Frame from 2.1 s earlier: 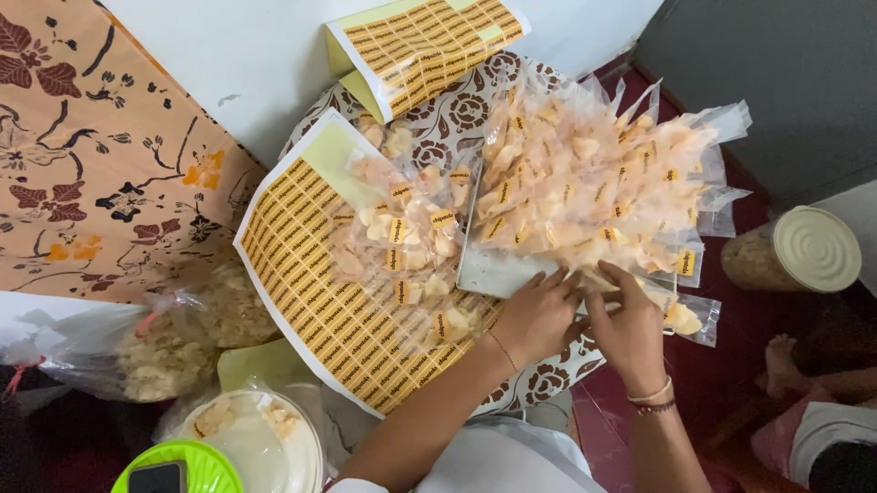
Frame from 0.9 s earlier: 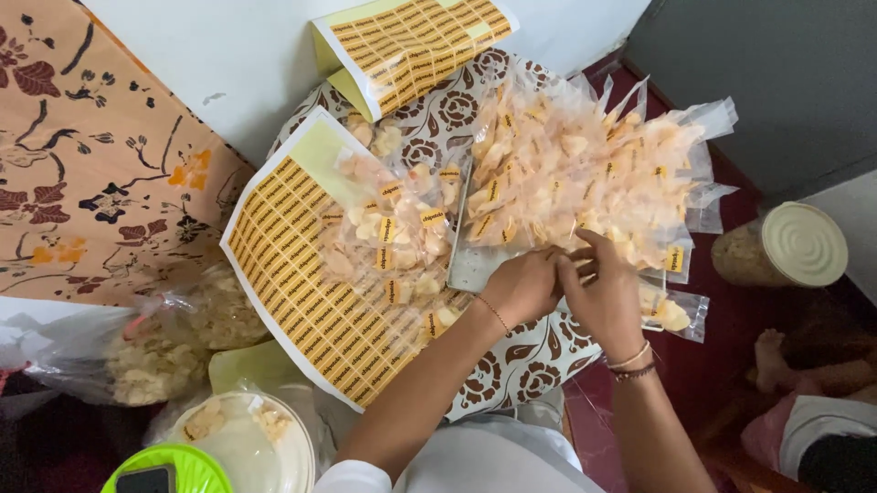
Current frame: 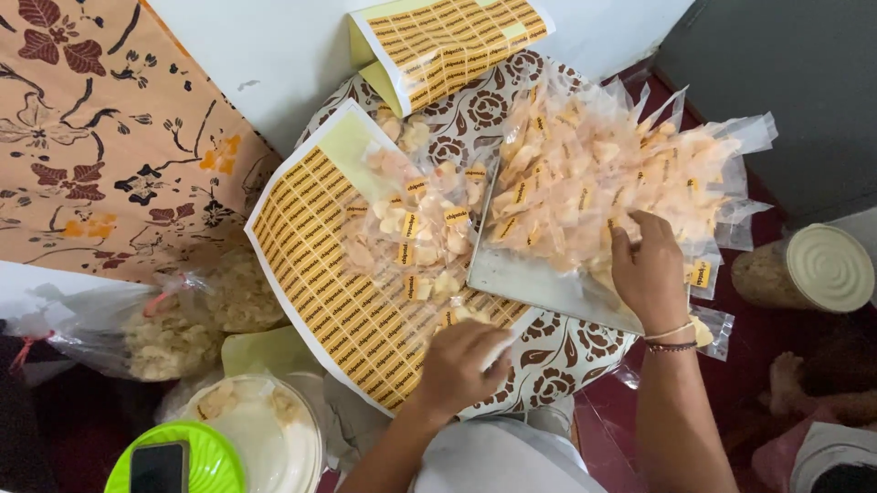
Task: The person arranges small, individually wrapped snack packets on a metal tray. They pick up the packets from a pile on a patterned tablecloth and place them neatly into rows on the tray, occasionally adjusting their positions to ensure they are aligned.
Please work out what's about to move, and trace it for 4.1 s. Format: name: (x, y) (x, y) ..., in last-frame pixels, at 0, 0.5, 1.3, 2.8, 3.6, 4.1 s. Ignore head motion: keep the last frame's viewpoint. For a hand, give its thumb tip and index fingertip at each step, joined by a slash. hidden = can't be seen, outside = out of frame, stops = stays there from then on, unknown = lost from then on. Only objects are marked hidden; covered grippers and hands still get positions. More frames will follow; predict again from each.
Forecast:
clear snack packet with yellow label: (456, 318) (456, 318) (455, 376) (531, 277) (504, 269) (506, 263)
clear snack packet with yellow label: (425, 286) (425, 286) (425, 286) (425, 286) (431, 305) (484, 255)
left hand: (507, 347)/(509, 333) (440, 355)/(411, 325) (436, 367)/(437, 363) (406, 308)/(387, 301) (405, 309)/(395, 304) (474, 251)/(472, 247)
right hand: (619, 234)/(630, 213) (605, 303)/(604, 298) (474, 382)/(468, 339) (528, 296)/(535, 286) (498, 296)/(511, 286) (502, 294)/(517, 259)

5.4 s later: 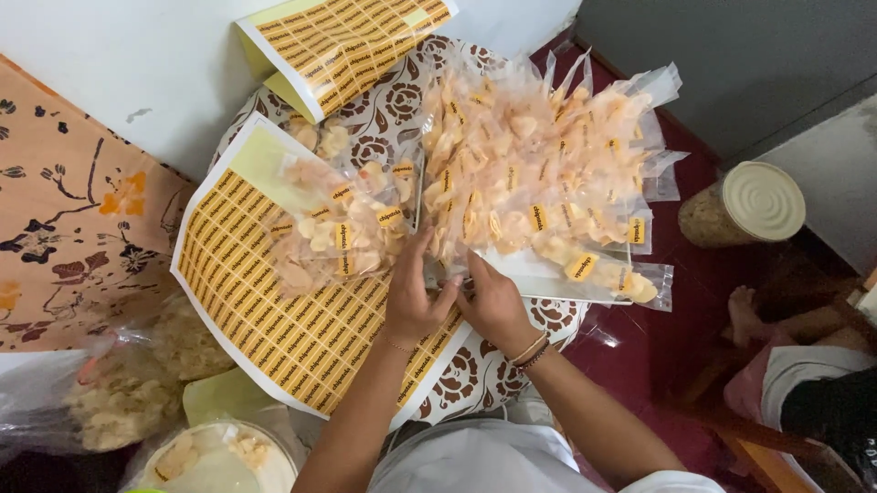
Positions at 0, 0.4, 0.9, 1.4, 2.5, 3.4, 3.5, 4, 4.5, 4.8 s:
clear snack packet with yellow label: (451, 249) (456, 250) (456, 251) (454, 250) (449, 253) (442, 240) (441, 241) (448, 240) (439, 234) (439, 235)
clear snack packet with yellow label: (573, 262) (573, 262) (573, 262) (573, 262) (579, 262) (521, 250) (516, 252) (502, 244) (540, 235) (540, 237)
clear snack packet with yellow label: (634, 285) (634, 285) (634, 285) (634, 285) (626, 272) (549, 255) (544, 252) (527, 239) (573, 228) (574, 230)
left hand: (459, 277)/(435, 226) (471, 259)/(445, 206) (460, 257)/(449, 212) (455, 262)/(447, 214) (459, 264)/(436, 220) (448, 255)/(428, 227) (444, 255)/(425, 226) (458, 240)/(426, 215) (449, 246)/(416, 222) (449, 247)/(412, 222)
right hand: (457, 286)/(467, 250) (458, 288)/(465, 246) (464, 282)/(469, 247) (458, 289)/(471, 256) (627, 284)/(645, 272) (498, 272)/(564, 243) (493, 268)/(563, 243) (482, 258)/(545, 223) (544, 255)/(581, 218) (550, 255)/(583, 230)

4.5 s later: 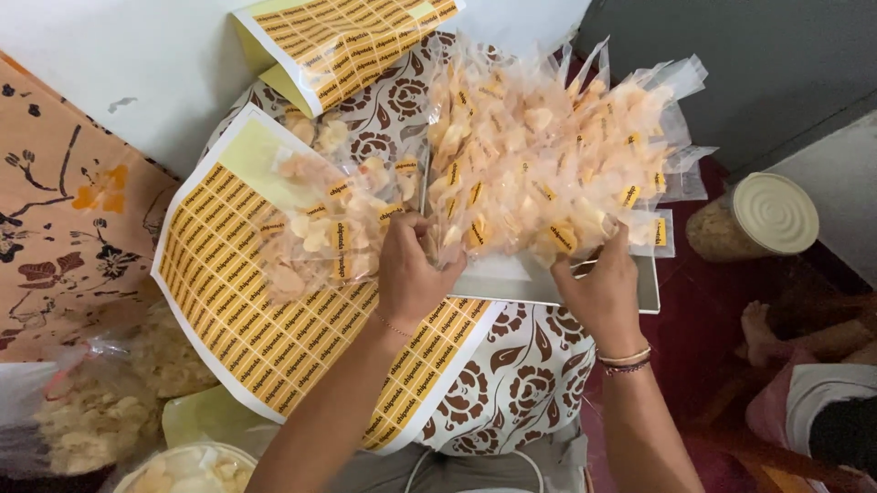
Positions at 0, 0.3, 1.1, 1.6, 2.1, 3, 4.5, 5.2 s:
clear snack packet with yellow label: (556, 240) (557, 242) (563, 257) (541, 260) (588, 261) (469, 266) (455, 260) (441, 265)
clear snack packet with yellow label: (598, 230) (598, 233) (620, 251) (586, 242) (643, 275) (511, 290) (483, 288) (465, 262)
left hand: (460, 251)/(425, 224) (460, 251)/(421, 224) (473, 261)/(423, 222) (465, 260)/(423, 223) (463, 246)/(420, 219) (445, 242)/(434, 221) (449, 281)/(440, 257) (466, 299)/(445, 244)
right hand: (563, 260)/(603, 221) (570, 261)/(606, 234) (602, 274)/(627, 255) (554, 275)/(587, 243) (595, 271)/(643, 262) (481, 278)/(508, 268) (459, 279)/(484, 258) (470, 282)/(478, 271)

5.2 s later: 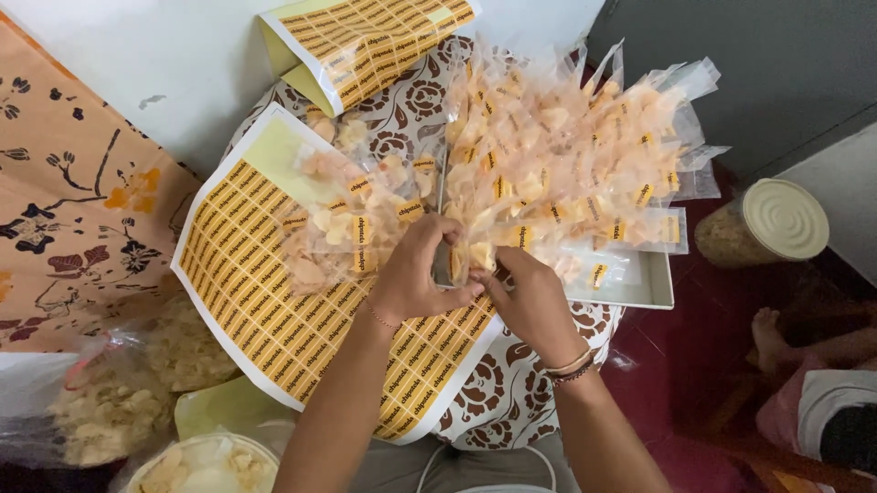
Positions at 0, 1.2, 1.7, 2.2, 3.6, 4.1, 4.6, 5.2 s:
clear snack packet with yellow label: (581, 271) (572, 268) (533, 246) (509, 250) (482, 236) stops
clear snack packet with yellow label: (456, 260) (447, 257) (448, 258) (450, 257) (436, 247) (432, 249) (422, 251) (422, 251)
clear snack packet with yellow label: (481, 256) (466, 252) (469, 254) (466, 252) (451, 243) (447, 243) stops
left hand: (481, 292)/(461, 239) (468, 271)/(468, 215) (473, 273)/(470, 209) (498, 301)/(469, 200) (484, 277)/(430, 188) (410, 280)/(430, 184) (429, 329)/(411, 228) (540, 363)/(554, 271)
right hand: (485, 277)/(492, 266) (573, 271)/(611, 266) (557, 255)/(570, 225) (479, 329)/(543, 215) (458, 281)/(483, 235) (440, 282)/(492, 231) (431, 283)/(481, 250) (487, 297)/(495, 232)

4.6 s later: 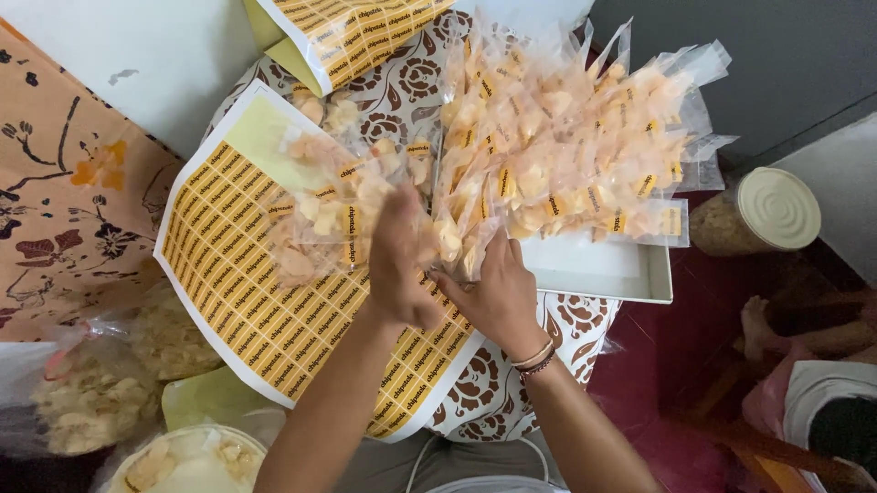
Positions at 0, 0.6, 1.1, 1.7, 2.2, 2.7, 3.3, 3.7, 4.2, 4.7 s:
clear snack packet with yellow label: (355, 251) (355, 251) (355, 251) (355, 251) (352, 248) (350, 245) (632, 247) (637, 245) (622, 232) (606, 268)
left hand: (429, 326)/(412, 219) (542, 359)/(559, 265) (549, 336)/(546, 232) (542, 316)/(538, 230) (542, 295)/(539, 231) (547, 303)/(543, 238) (513, 297)/(531, 253) (532, 302)/(539, 282) (537, 305)/(533, 288) (535, 307)/(540, 277)
right hand: (429, 274)/(481, 240) (487, 289)/(495, 222) (524, 260)/(498, 229) (588, 250)/(618, 239) (329, 271)/(311, 230) (329, 262)/(308, 226) (643, 269)/(675, 239) (652, 244)/(646, 216) (619, 273)/(650, 222) (654, 289)/(634, 259)

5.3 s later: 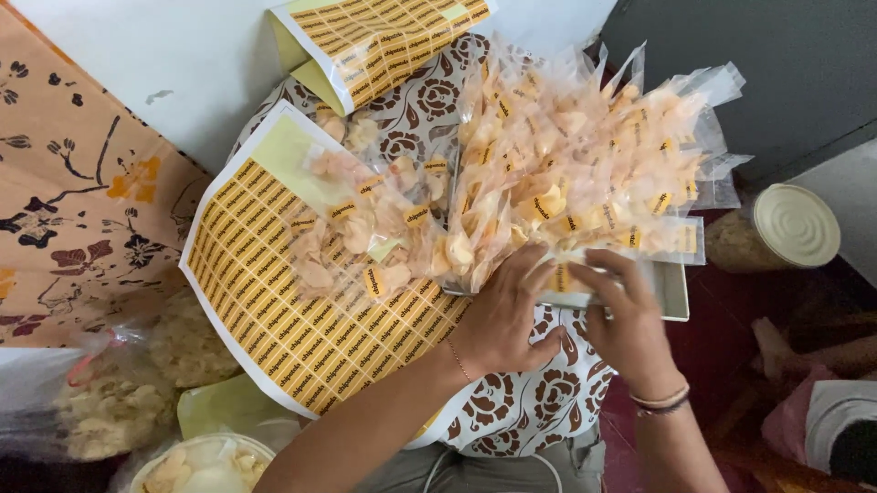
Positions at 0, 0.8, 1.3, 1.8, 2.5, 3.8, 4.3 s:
clear snack packet with yellow label: (559, 278) (517, 256) (506, 262) (517, 254) (512, 251) (507, 252) (500, 254)
clear snack packet with yellow label: (382, 281) (382, 281) (382, 281) (382, 281) (382, 281) (375, 280) (471, 338)
left hand: (556, 330)/(560, 260) (543, 336)/(558, 274) (575, 378)/(592, 344) (570, 360)/(590, 298) (573, 354)/(587, 292) (549, 319)/(577, 283) (554, 328)/(582, 291)
right hand: (602, 294)/(570, 267) (539, 306)/(531, 257) (514, 295)/(519, 253) (557, 274)/(573, 252) (534, 188)/(547, 178) (374, 297)/(341, 265) (494, 370)/(512, 347)

